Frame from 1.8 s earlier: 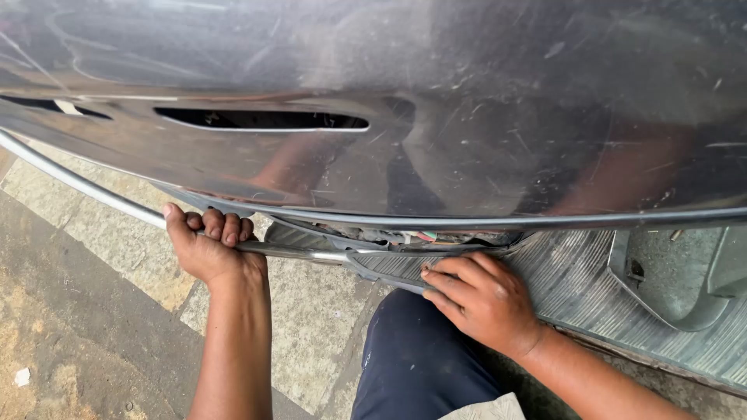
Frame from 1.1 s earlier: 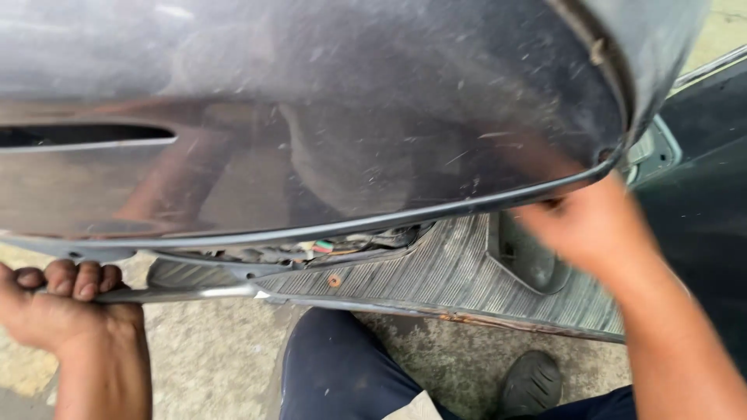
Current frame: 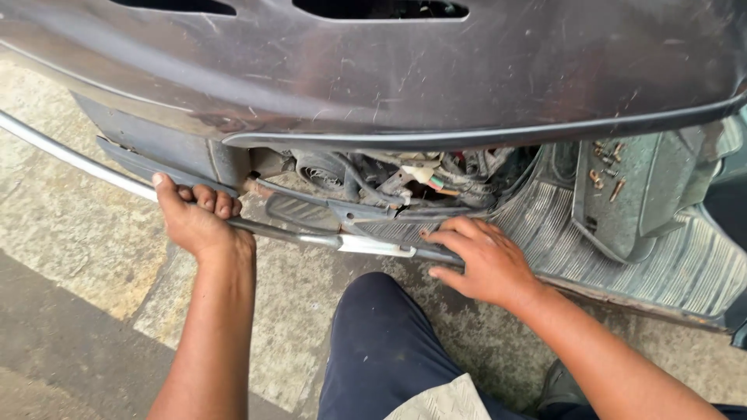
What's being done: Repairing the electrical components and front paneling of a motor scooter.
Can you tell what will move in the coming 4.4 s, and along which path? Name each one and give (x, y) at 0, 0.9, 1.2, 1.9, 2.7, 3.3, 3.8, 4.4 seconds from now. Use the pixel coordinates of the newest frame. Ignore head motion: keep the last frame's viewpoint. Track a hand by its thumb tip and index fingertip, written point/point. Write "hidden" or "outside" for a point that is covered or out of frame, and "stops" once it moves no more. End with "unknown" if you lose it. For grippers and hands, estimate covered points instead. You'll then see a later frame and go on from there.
curved chrome guard rail: (146, 191) (135, 195) (131, 192) (130, 194) (123, 202) (222, 227) (144, 202) (218, 232)
ribbed rubber floor mat: (560, 247) (547, 255) (544, 252) (544, 250) (552, 249) (558, 235) stops
left hand: (155, 178)/(185, 196) (143, 181)/(175, 199) (139, 181)/(169, 198) (138, 181)/(168, 199) (124, 188)/(154, 205) (153, 192)/(162, 196) (142, 187)/(170, 204) (161, 193)/(167, 219)
right hand: (432, 272)/(427, 240) (419, 268)/(414, 255) (418, 265)/(415, 254) (427, 252)/(426, 244) (428, 277)/(428, 253) (613, 204)/(635, 178) (606, 180)/(622, 129) (626, 180)/(632, 161)

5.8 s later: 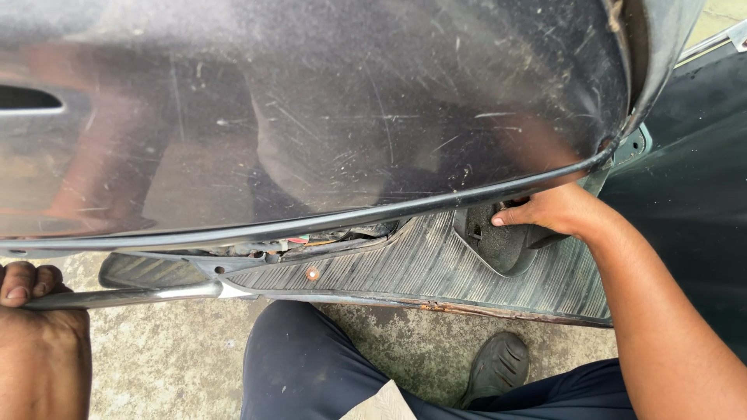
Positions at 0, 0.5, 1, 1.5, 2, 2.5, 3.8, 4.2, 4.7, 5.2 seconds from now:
curved chrome guard rail: (76, 300) (72, 299) (70, 295) (66, 298) (71, 293) (72, 292) outside outside outside outside
left hand: outside/(4, 293) outside outside outside outside outside outside outside outside outside/(16, 267)
right hand: (496, 223)/(502, 187) (495, 226)/(507, 202) (500, 215)/(505, 190) (503, 203)/(502, 178) (497, 213)/(499, 187) (498, 217)/(503, 192) (324, 296)/(327, 282) (318, 298)/(324, 280) (307, 291)/(317, 277) (311, 280)/(303, 269)

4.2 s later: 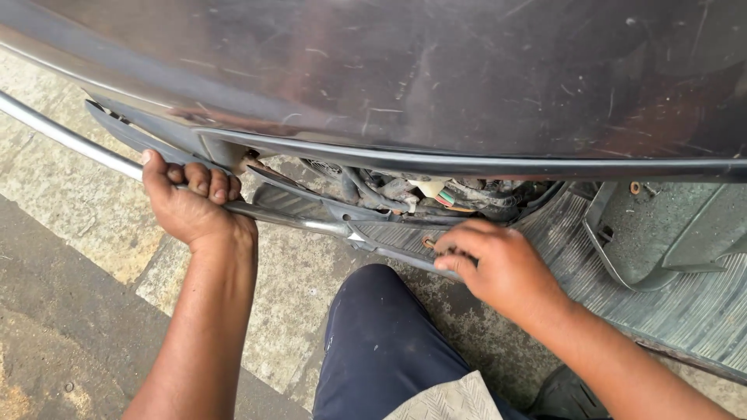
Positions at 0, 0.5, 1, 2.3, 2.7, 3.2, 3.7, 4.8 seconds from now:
curved chrome guard rail: (134, 170) (129, 175) (133, 176) (139, 177) (149, 175) (157, 177) (216, 205) (216, 205)
left hand: (145, 153)/(174, 176) (147, 150)/(175, 175) (157, 151)/(185, 175) (159, 156)/(186, 179) (156, 161)/(192, 182) (169, 159)/(207, 180) (238, 198)/(272, 206) (385, 210)/(411, 218)
right hand: (435, 266)/(442, 249) (421, 256)/(431, 245) (426, 246)/(420, 234) (427, 275)/(425, 234) (431, 243)/(438, 235) (429, 235)/(442, 234) (432, 254)/(448, 210) (438, 255)/(443, 229)

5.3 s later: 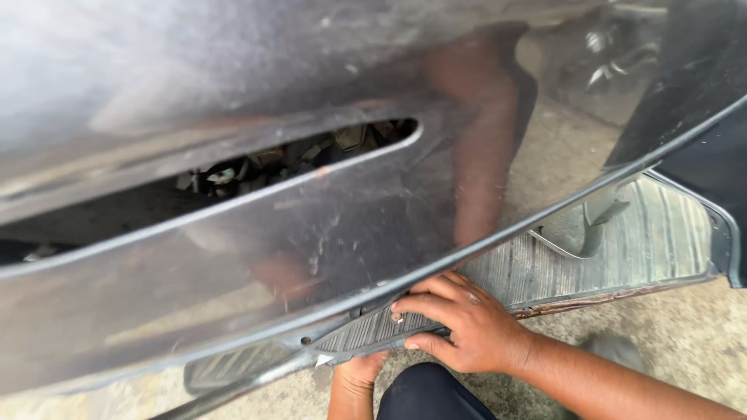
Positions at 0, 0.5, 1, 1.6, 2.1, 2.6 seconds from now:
left hand: (343, 301)/(374, 288) (354, 349)/(363, 323) (374, 350)/(362, 324) (375, 335)/(369, 305) unknown
right hand: (410, 340)/(399, 305) (417, 346)/(395, 312) (425, 375)/(400, 331) (441, 344)/(408, 308) (434, 297)/(411, 275) (379, 301)/(357, 291)

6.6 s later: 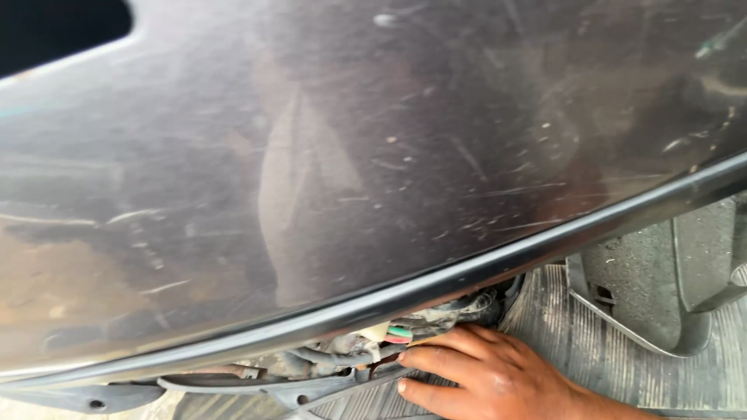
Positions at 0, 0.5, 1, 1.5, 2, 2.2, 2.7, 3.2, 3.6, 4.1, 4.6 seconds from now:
ribbed rubber floor mat: (566, 344) (566, 344) (566, 344) (566, 344) (566, 344) (566, 344) (566, 344) (575, 387) (569, 392) (569, 414) outside
right hand: (432, 409)/(408, 384) (421, 394)/(401, 377) (435, 409)/(416, 368) (438, 416)/(418, 373) outside/(417, 377) outside/(408, 397) outside/(423, 409) outside/(386, 391) outside/(389, 394) outside/(400, 387) outside/(386, 416)

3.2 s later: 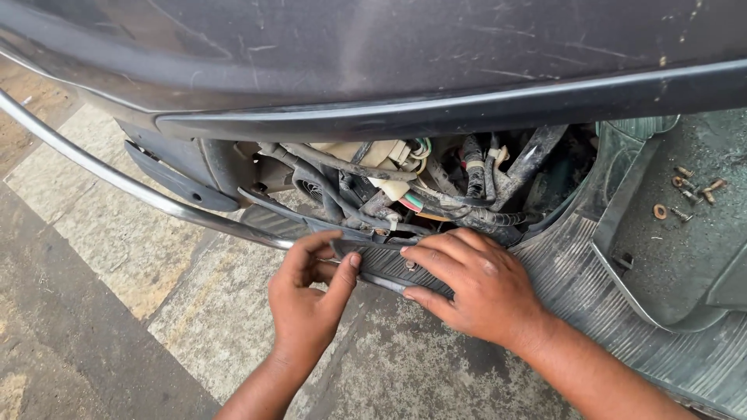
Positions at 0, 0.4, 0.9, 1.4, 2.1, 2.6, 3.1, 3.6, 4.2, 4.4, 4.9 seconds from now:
ribbed rubber floor mat: (578, 297) (571, 290) (562, 287) (646, 264) stops
left hand: (360, 263)/(350, 254) (423, 319)/(427, 290) (347, 258)/(336, 265) (385, 294)/(378, 263) (398, 304)/(407, 274) (397, 305)/(413, 272) stops
right hand: (407, 296)/(410, 252) (432, 294)/(412, 254) (421, 283)/(422, 256) (394, 296)/(404, 269) (615, 204)/(624, 201) (641, 175)/(627, 155) (684, 159)/(680, 149) (668, 186)/(672, 170) (662, 155)/(665, 145) (685, 150)/(683, 141) (664, 185)/(669, 166)

